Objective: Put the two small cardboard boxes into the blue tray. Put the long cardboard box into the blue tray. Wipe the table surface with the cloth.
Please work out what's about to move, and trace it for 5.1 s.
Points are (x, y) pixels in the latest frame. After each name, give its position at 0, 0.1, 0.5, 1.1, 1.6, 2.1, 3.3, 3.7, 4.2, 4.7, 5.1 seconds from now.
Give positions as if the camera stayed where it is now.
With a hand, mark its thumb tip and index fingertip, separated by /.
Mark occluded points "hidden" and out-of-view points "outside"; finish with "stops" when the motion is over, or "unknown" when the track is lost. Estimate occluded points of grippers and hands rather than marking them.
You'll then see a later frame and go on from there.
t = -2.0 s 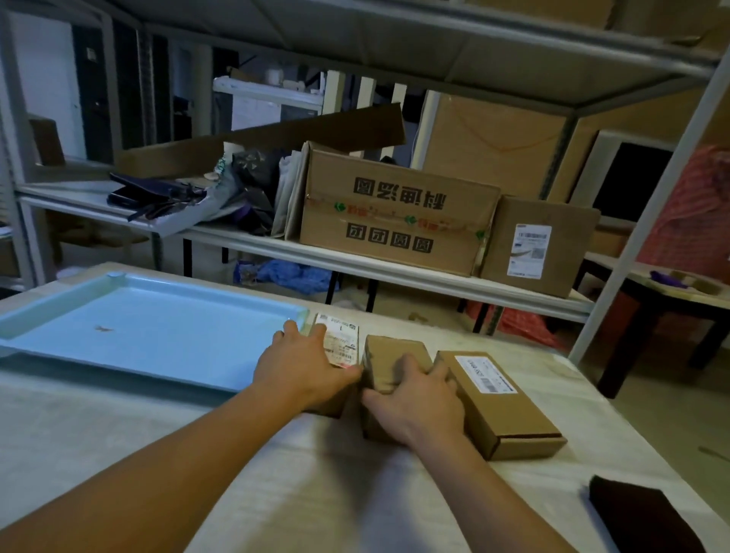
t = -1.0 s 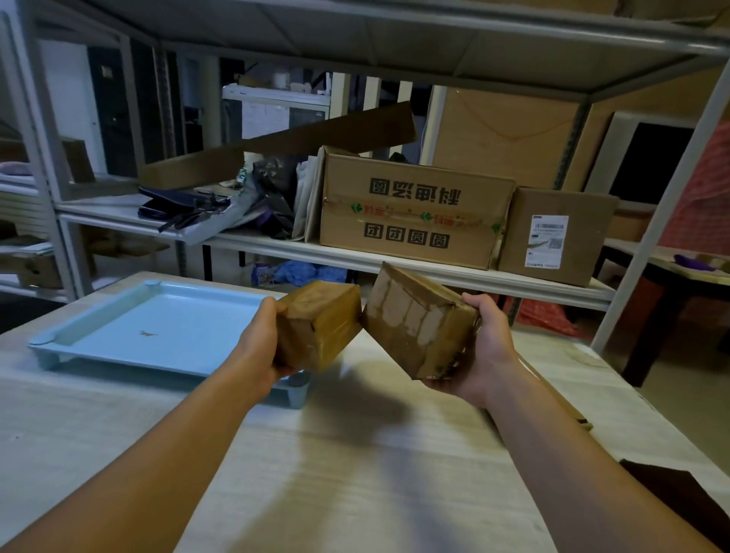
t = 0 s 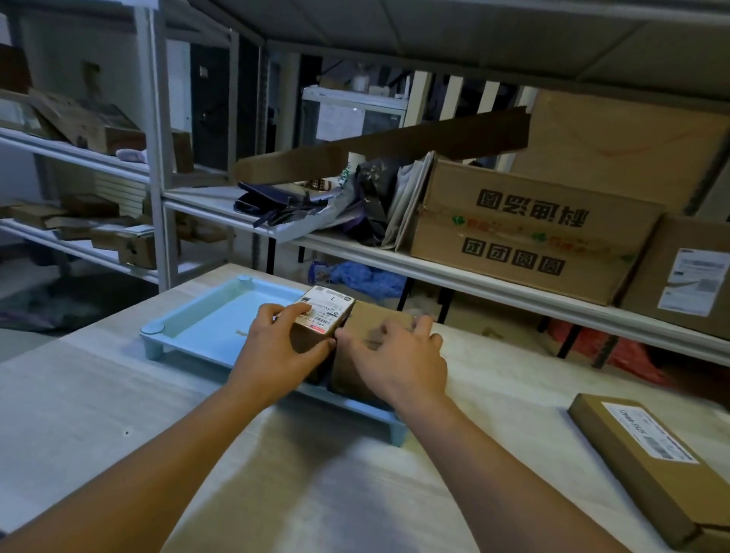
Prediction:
long flat cardboard box: (656, 470) (656, 470) (656, 470) (629, 455) (593, 427) (481, 396) (256, 308) stops
left hand: (331, 340)/(307, 306) (328, 327)/(312, 306) (453, 355)/(446, 330) (589, 459)/(583, 416) (567, 426)/(512, 357) (470, 420)/(424, 356) (254, 355)/(206, 300) (295, 386)/(279, 331) (570, 502)/(569, 447) outside outside/(705, 537)
right hand: (342, 326)/(378, 331) (364, 320)/(383, 330) (489, 347)/(501, 338) (657, 502)/(686, 478) (727, 433)/(673, 445) (613, 374)/(558, 406) (342, 363)/(327, 387) (378, 375)/(363, 396) (643, 499)/(633, 474) outside outside

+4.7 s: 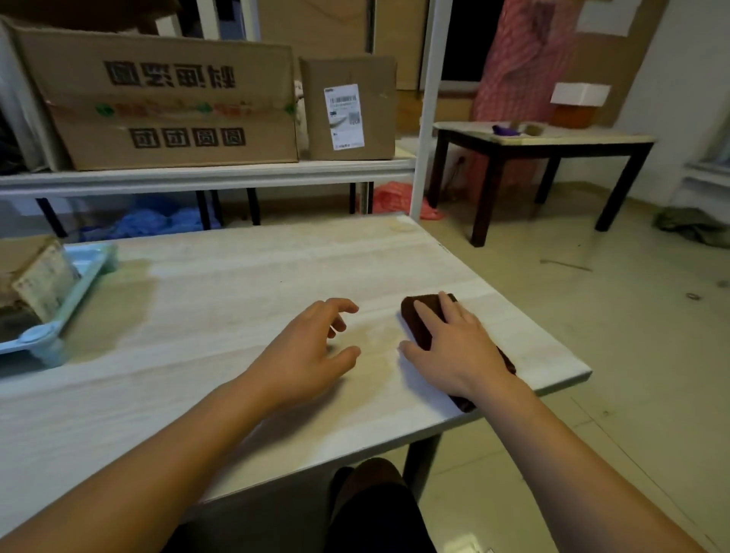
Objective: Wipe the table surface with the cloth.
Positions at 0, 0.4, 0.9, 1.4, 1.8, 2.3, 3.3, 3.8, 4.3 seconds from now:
dark brown cloth: (454, 347) (427, 348) (182, 381) outside (204, 341) (132, 337) (38, 344) outside outside
left hand: (359, 344)/(358, 304) (293, 350)/(286, 299) (131, 385)/(131, 346) (52, 382)/(67, 349) (129, 349)/(141, 321) (126, 344)/(140, 321) (77, 328)/(89, 306) outside outside
right hand: (403, 337)/(419, 297) (401, 332)/(407, 299) (227, 368)/(244, 322) (86, 425)/(65, 375) (264, 330)/(258, 298) (238, 346)/(197, 321) (152, 350)/(118, 316) (106, 409)/(114, 358) outside

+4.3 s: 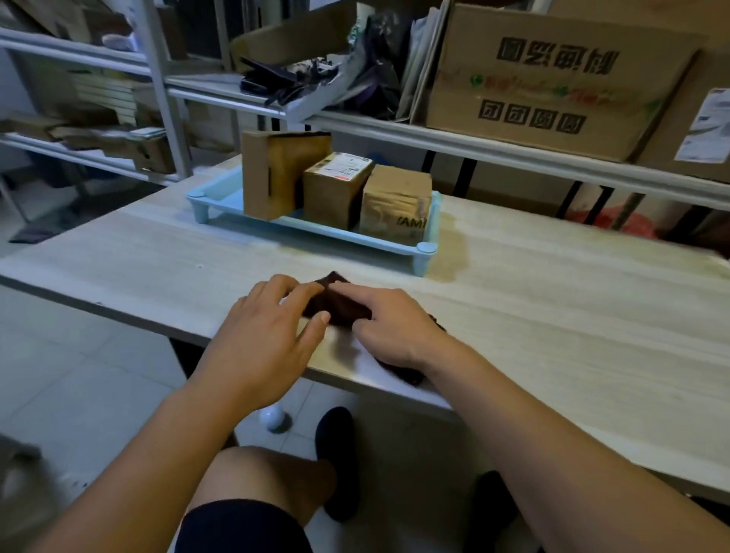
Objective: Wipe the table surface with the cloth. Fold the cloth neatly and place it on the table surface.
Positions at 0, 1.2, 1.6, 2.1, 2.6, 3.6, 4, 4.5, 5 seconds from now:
dark brown cloth: (367, 323) outside (618, 327) (624, 288) (618, 306) (544, 347) (556, 344) (536, 321) (552, 260)
left hand: (325, 311)/(322, 284) (650, 322)/(602, 298) (604, 286)/(609, 266) (627, 249)/(632, 255) (565, 293)/(544, 292) (540, 335)/(532, 296) (531, 329)/(522, 284) (530, 314)/(513, 269) (500, 269)/(495, 240)
right hand: (361, 324)/(332, 278) outside/(673, 357) (641, 332)/(629, 306) (648, 237)/(636, 239) (693, 343)/(692, 332) (547, 343)/(531, 308) (541, 379)/(510, 319) (518, 324)/(491, 300) (537, 253)/(533, 244)

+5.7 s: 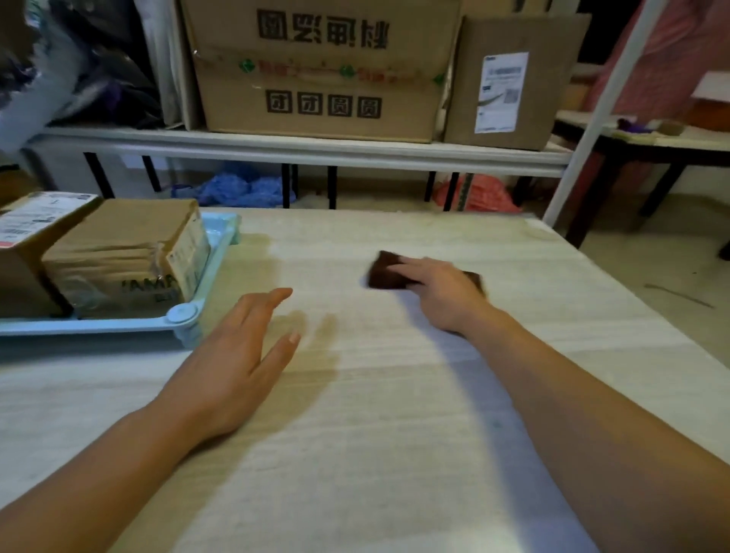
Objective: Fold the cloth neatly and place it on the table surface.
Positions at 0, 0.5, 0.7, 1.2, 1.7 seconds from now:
dark brown cloth: (422, 277) (453, 351) (514, 353) (482, 473) (457, 434)
left hand: (295, 331)/(293, 285) (407, 349)/(395, 295) (418, 383)/(405, 316) (483, 462)/(478, 383) (456, 453)/(442, 387)
right hand: (414, 286)/(391, 269) (457, 363)/(424, 336) (506, 363)/(479, 332) (456, 502)/(450, 387) (465, 473)/(444, 383)

